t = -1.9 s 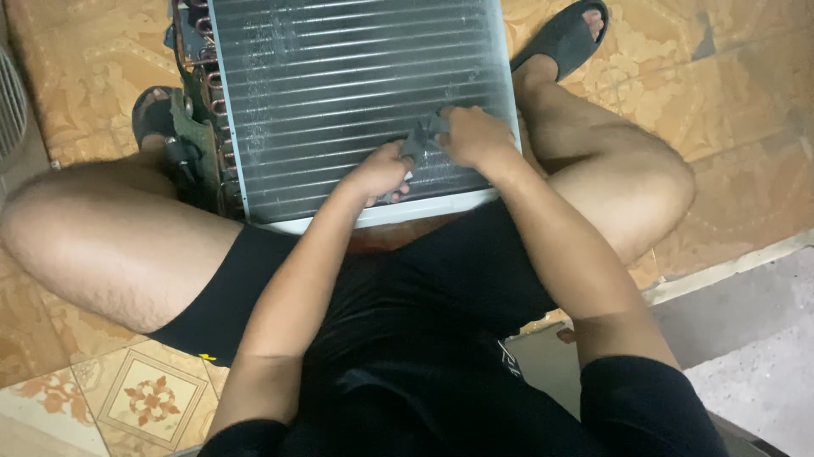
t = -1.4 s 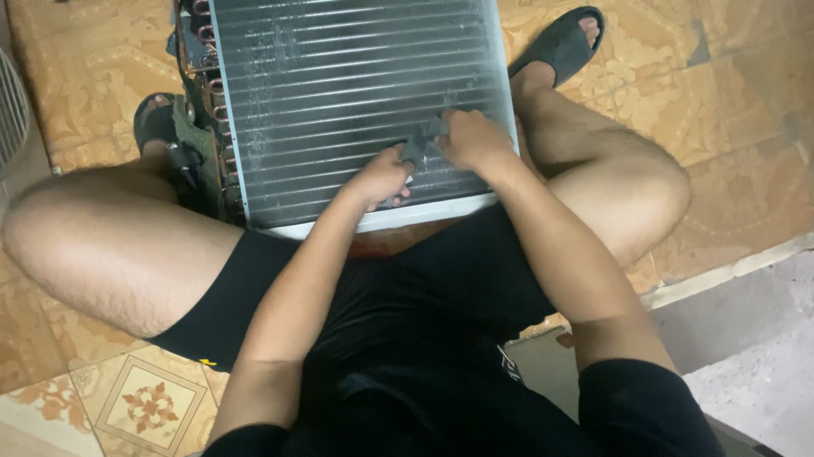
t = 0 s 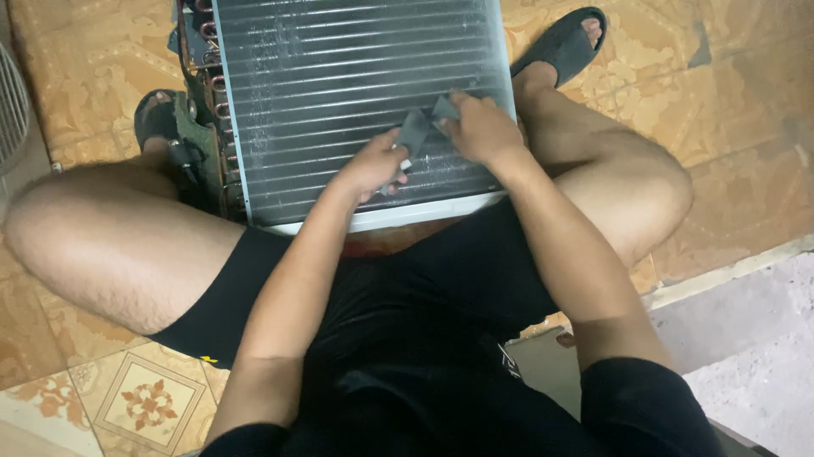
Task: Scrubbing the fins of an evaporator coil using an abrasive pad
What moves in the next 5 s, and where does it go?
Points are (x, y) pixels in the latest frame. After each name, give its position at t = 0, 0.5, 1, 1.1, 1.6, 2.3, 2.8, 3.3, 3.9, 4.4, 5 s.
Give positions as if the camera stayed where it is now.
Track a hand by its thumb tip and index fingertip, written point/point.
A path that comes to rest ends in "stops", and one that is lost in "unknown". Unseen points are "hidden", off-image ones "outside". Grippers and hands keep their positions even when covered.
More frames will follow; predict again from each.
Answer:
gray abrasive strip with white patch: (407, 145) (408, 151) (411, 150) (411, 151) (409, 150) (413, 158) (403, 147) (409, 160) (410, 162) (399, 156) (408, 162)
gray abrasive strip: (446, 112) (439, 125) (437, 127) (436, 129) (439, 123) (439, 131) (446, 122) (437, 135) (436, 138) (439, 135) (436, 141)
left hand: (405, 151)/(401, 133) (409, 160)/(404, 144) (409, 158)/(405, 143) (409, 159)/(404, 144) (409, 159)/(405, 144) (409, 164)/(404, 152) (399, 155)/(403, 138) (406, 171)/(413, 157) (407, 171)/(412, 159) (398, 165)/(395, 148) (407, 173)/(408, 158)
right hand: (448, 124)/(456, 101) (442, 135)/(446, 114) (444, 139)/(446, 120) (443, 142)/(445, 122) (446, 137)/(448, 120) (444, 144)/(450, 125) (451, 134)/(455, 114) (447, 145)/(448, 127) (440, 149)/(448, 134) (447, 145)/(452, 128) (446, 152)/(450, 136)

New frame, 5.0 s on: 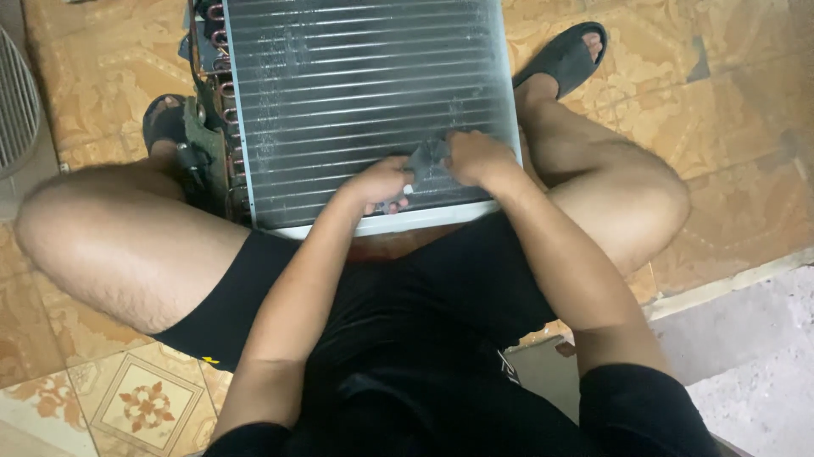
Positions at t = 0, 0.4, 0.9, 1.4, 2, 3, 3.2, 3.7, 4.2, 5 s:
gray abrasive strip with white patch: (413, 170) (415, 171) (414, 171) (364, 116) (366, 127) (415, 179) (415, 176) (417, 180) (419, 182) (414, 175)
left hand: (413, 180)/(414, 166) (414, 180)/(419, 170) (412, 182)/(417, 169) (376, 120)/(361, 89) (362, 126)/(399, 117) (421, 191)/(420, 180) (420, 188)/(421, 174) (424, 195)/(422, 175) (422, 195)/(422, 178) (418, 183)/(414, 167)
right hand: (451, 160)/(456, 145) (452, 161)/(459, 157) (450, 165)/(459, 162) (446, 166)/(459, 162) (450, 164)/(461, 164) (453, 165)/(460, 158) (452, 165)/(457, 150) (450, 167)/(460, 163) (450, 167)/(459, 165) (450, 158)/(456, 148)

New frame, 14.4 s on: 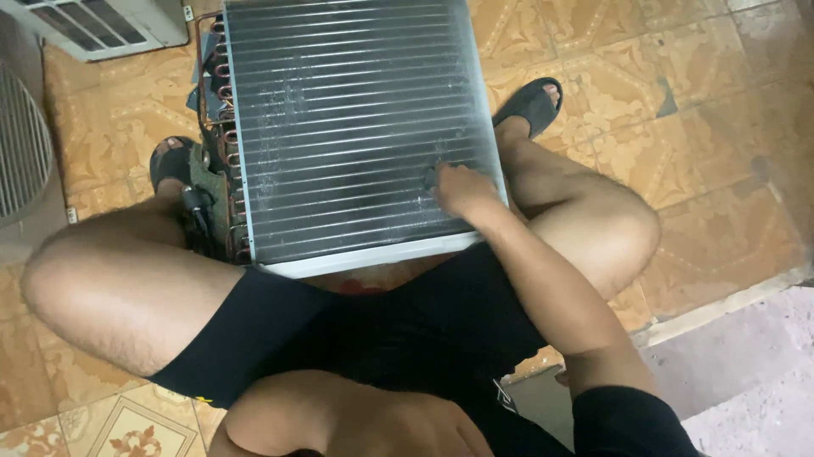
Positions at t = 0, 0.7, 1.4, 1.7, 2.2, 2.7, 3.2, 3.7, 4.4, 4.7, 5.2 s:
gray abrasive strip with white patch: hidden hidden hidden (357, 183) (403, 203) (408, 203) (412, 205) (414, 206) (413, 210) (389, 188) (403, 190)
gray abrasive strip: (432, 178) (436, 173) (427, 178) (433, 180) (432, 180) (431, 182) (429, 184) (430, 186) (432, 186) (444, 163) (434, 170)
right hand: (439, 190)/(447, 176) (443, 185)/(451, 178) (435, 191)/(438, 180) (447, 197)/(447, 189) (437, 192)/(442, 177) (438, 193)/(443, 178) (437, 196)/(442, 181) (441, 199)/(445, 187) (438, 196)/(440, 185) (444, 172)/(453, 157) (440, 181)/(446, 165)

